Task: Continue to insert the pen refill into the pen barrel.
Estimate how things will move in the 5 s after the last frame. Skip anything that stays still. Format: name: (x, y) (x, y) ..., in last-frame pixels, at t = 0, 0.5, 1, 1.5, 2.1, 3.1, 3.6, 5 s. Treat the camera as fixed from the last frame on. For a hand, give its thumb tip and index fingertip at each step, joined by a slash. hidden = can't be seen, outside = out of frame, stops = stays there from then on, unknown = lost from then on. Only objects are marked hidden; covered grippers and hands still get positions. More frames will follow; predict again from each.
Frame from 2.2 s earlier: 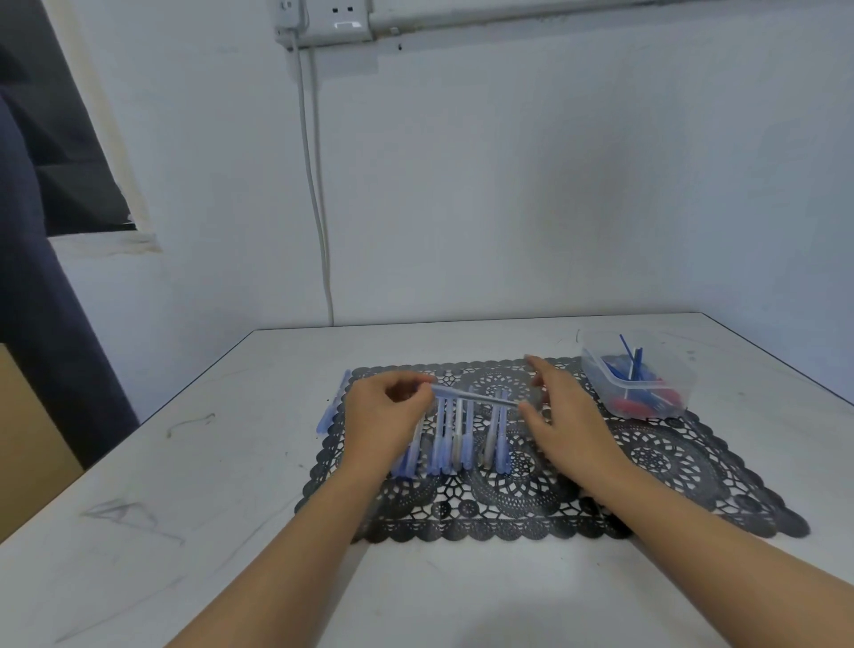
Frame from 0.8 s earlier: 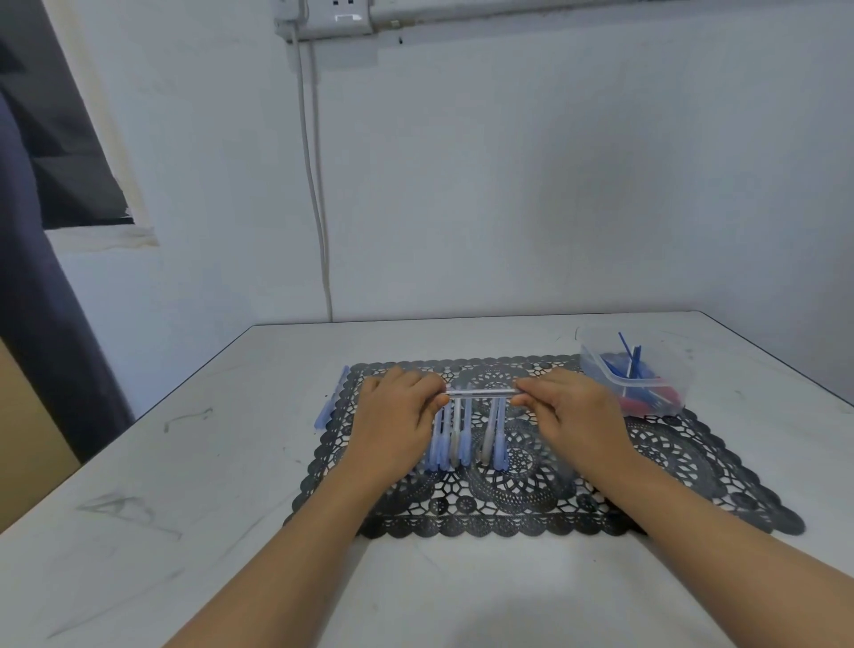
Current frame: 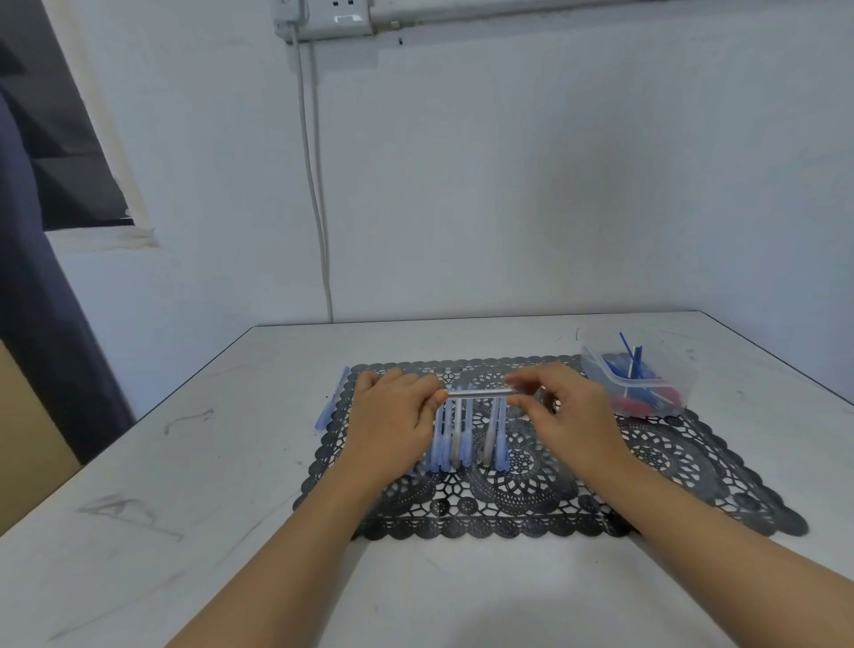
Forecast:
translucent blue pen barrel: (466, 393) (462, 391) (464, 389) (463, 389) (464, 394) (456, 391) (457, 390) (440, 380)
small blue pen end cap: hidden hidden hidden hidden hidden hidden (515, 382) (517, 422)
left hand: (438, 386)/(433, 406) (434, 382)/(431, 399) (441, 383)/(434, 398) (437, 381)/(432, 399) (435, 384)/(432, 401) (432, 382)/(429, 396) (434, 381)/(431, 399) (419, 378)/(415, 397)
right hand: (509, 397)/(501, 376) (504, 393)/(497, 378) (513, 388)/(506, 380) (512, 391)/(508, 374) (515, 395)/(506, 377) (519, 398)/(499, 391) (534, 383)/(508, 376) (523, 422)/(509, 413)

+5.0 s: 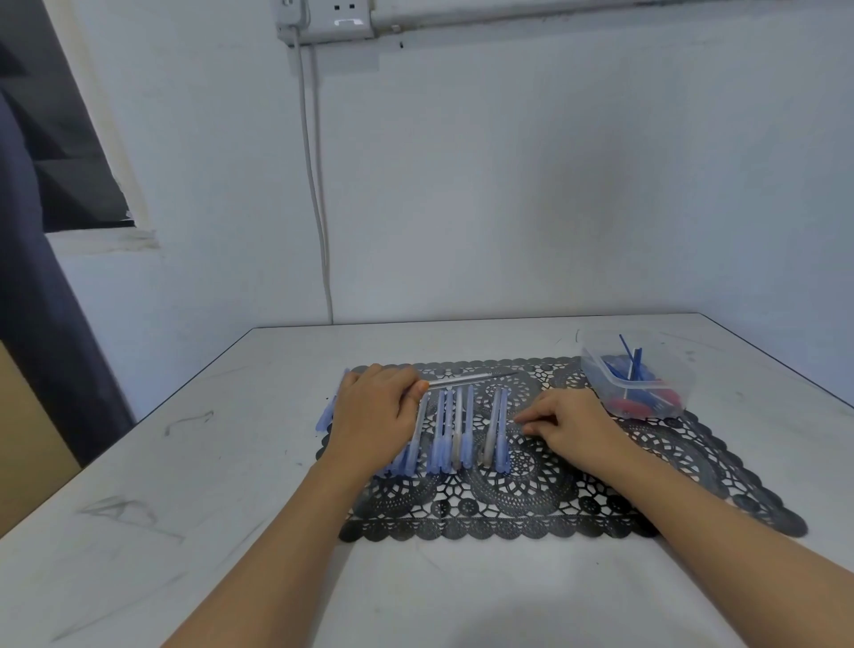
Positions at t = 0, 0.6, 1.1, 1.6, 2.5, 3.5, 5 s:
thin dark pen refill: (488, 375) (491, 381) (477, 390) (505, 387) (553, 393) hidden hidden
right hand: (524, 424)/(510, 414) (542, 397)/(520, 378) (520, 407)/(489, 368) (533, 394)/(523, 379) (580, 404)/(560, 415) (615, 341)/(608, 332) (643, 351)/(629, 341)

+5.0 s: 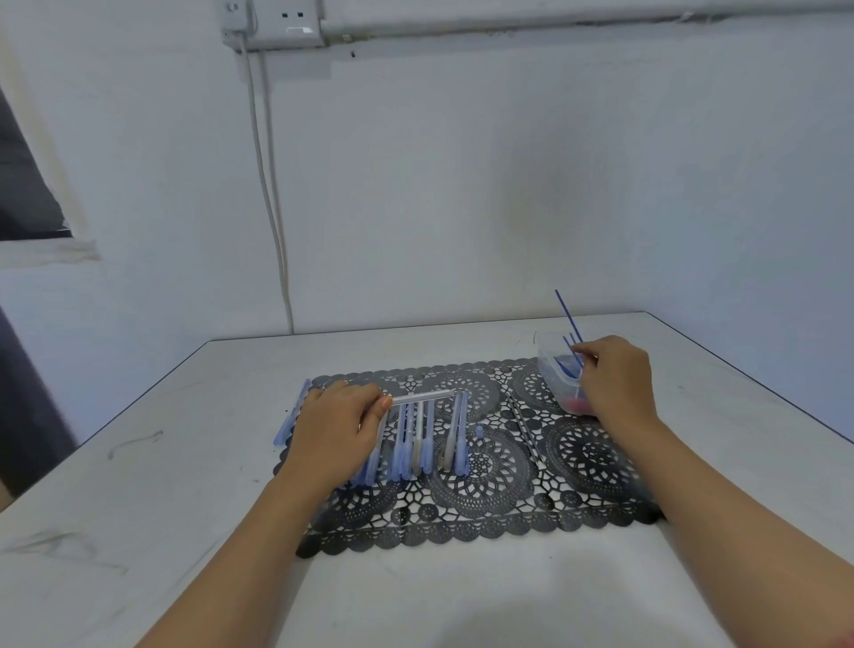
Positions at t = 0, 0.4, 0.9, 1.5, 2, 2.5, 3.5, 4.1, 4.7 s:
blue pen refill: (571, 322) (529, 332) (491, 378) hidden hidden (473, 386) (466, 386) (430, 392) (430, 398)
right hand: (591, 350)/(578, 341) (540, 363)/(523, 350) (495, 390)/(476, 371) (514, 414)/(460, 377) (515, 414)/(465, 375) (488, 399)/(472, 375) (479, 388)/(485, 378) (505, 410)/(466, 378) (478, 398)/(465, 374)

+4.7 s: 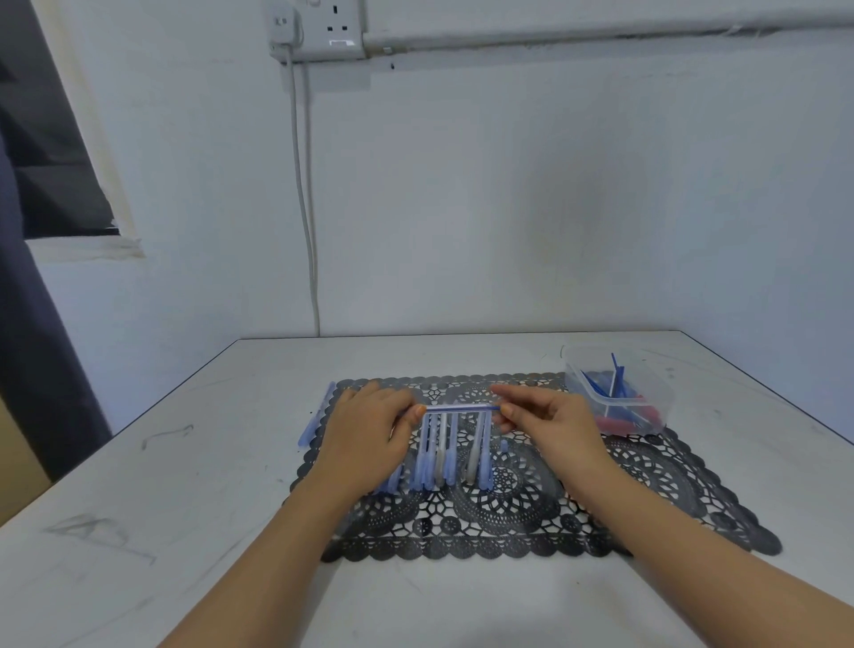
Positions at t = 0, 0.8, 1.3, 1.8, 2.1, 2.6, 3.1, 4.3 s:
small blue pen end cap: (503, 446) (503, 446) (503, 446) (501, 440) (500, 443) (500, 401) (499, 405) (502, 397)
right hand: (505, 411)/(493, 386) (500, 423)/(488, 404) (510, 423)/(495, 399) (491, 438)/(482, 424) (500, 445)/(489, 441) (505, 400)/(492, 390) (499, 404)/(492, 390) (507, 398)/(496, 391)

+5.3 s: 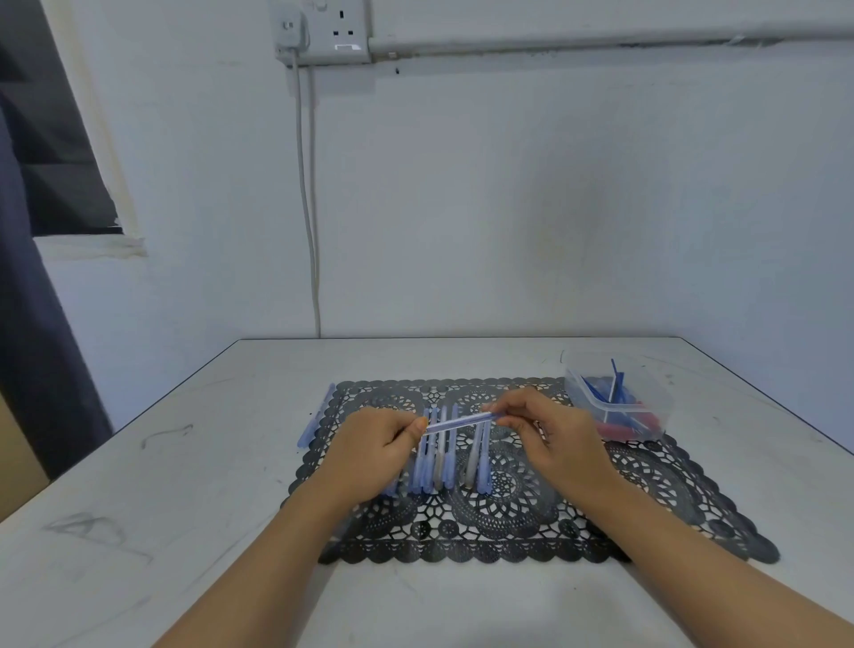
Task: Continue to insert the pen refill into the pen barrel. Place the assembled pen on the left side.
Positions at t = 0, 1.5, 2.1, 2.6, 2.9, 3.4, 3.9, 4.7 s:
translucent blue pen barrel: (446, 425) (452, 424) (453, 418) (451, 414) (447, 409) (450, 406) (425, 391) (304, 413)
small blue pen end cap: (496, 414) hidden (505, 411) hidden hidden hidden (477, 393) (332, 389)
left hand: (427, 414)/(399, 451) (429, 414)/(400, 449) (430, 410)/(402, 444) (430, 400)/(414, 428) (428, 399)/(420, 402) (429, 403)/(423, 401) (388, 393)/(404, 381) (286, 421)/(291, 420)
right hand: (502, 412)/(490, 400) (503, 407)/(499, 437) (499, 413)/(487, 412) (494, 409)/(492, 421) (490, 411)/(492, 435) (493, 415)/(486, 403) (489, 421)/(493, 424) (478, 456)/(475, 455)

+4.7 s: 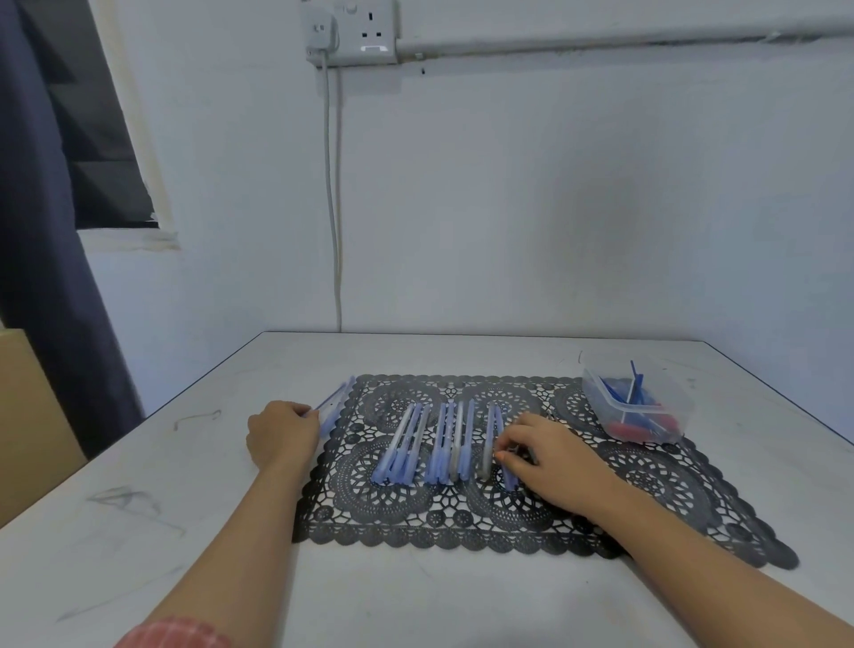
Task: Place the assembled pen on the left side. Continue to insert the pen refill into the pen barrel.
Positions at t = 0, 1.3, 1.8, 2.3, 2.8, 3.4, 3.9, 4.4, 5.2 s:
blue capped pen: (503, 445) (523, 437) (520, 371) (510, 406) (476, 408) (481, 408) (477, 406) (472, 405) (466, 401)
left hand: (309, 410)/(313, 410) (317, 413)/(318, 410) (414, 381)/(418, 371) (485, 434)/(482, 420) (441, 409)/(453, 404) (458, 407)/(457, 404) (444, 400)/(442, 412) (444, 399)/(440, 413) (434, 393)/(432, 406)
right hand: (493, 450)/(491, 450) (525, 439)/(512, 409) (532, 395)/(518, 364) (485, 425)/(492, 407) (514, 405)/(519, 398) (516, 416)/(506, 394) (518, 409)/(522, 406) (517, 409)/(513, 397) (524, 411)/(503, 389)

